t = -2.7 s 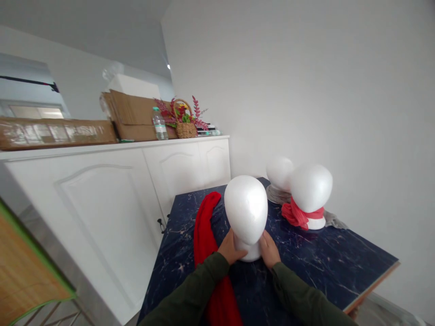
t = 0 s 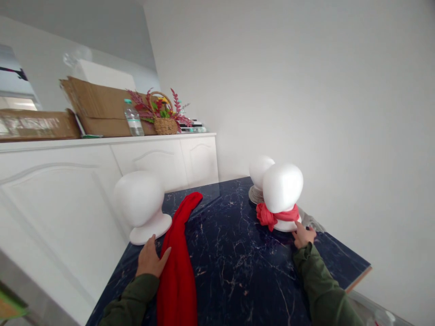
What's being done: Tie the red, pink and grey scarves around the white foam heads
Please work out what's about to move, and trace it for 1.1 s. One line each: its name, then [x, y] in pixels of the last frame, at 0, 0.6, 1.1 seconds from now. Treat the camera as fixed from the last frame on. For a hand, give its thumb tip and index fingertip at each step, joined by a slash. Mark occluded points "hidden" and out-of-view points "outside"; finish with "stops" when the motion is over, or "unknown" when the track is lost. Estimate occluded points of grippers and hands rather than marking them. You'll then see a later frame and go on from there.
white foam head: [283, 192] [283, 192] [225, 216]
pink scarf: [268, 216] [258, 216] [204, 251]
left hand: [168, 247]/[153, 235] [171, 249]/[162, 233] [196, 264]/[196, 245]
right hand: [294, 220]/[309, 226] [282, 229]/[281, 230] [243, 254]/[240, 256]

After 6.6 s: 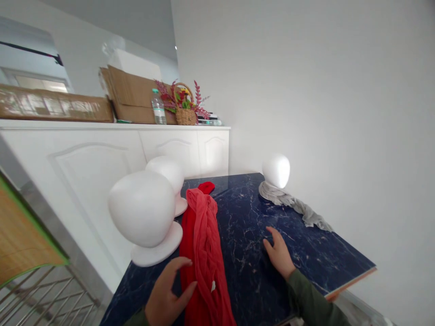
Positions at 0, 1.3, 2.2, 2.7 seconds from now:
white foam head: [275, 174] [281, 179] [266, 210] [270, 213]
grey scarf: [294, 204] [282, 203] [264, 264] [262, 274]
left hand: [191, 280]/[189, 262] [249, 259]/[252, 246] [251, 260]/[262, 248] [252, 270]/[255, 268]
right hand: [267, 238]/[266, 227] [278, 203]/[281, 203] [264, 295]/[267, 262] [268, 256]/[279, 277]

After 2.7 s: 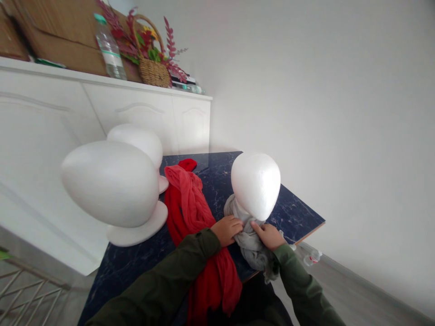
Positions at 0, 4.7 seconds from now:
white foam head: [256, 187] [92, 277]
grey scarf: [249, 237] [204, 212]
left hand: [239, 236]/[241, 234] [114, 325]/[97, 297]
right hand: [252, 223]/[261, 237] [240, 246]/[236, 235]

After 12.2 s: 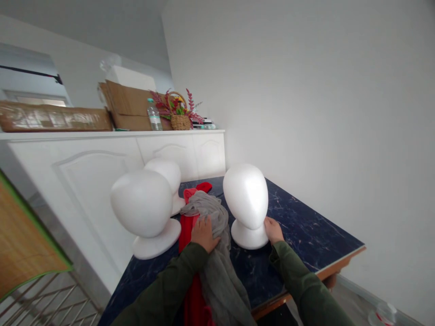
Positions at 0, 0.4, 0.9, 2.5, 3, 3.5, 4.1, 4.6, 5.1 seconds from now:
white foam head: [246, 201] [256, 204] [249, 201] stops
grey scarf: [217, 254] [219, 264] [213, 255] [285, 216] [267, 234] [253, 250] [255, 257] [256, 259] [247, 240]
left hand: [219, 238]/[213, 220] [205, 228]/[205, 224] [198, 230]/[197, 225] [163, 305]/[164, 286] unknown
right hand: [264, 218]/[260, 219] [272, 224]/[273, 223] [216, 289]/[222, 272] unknown

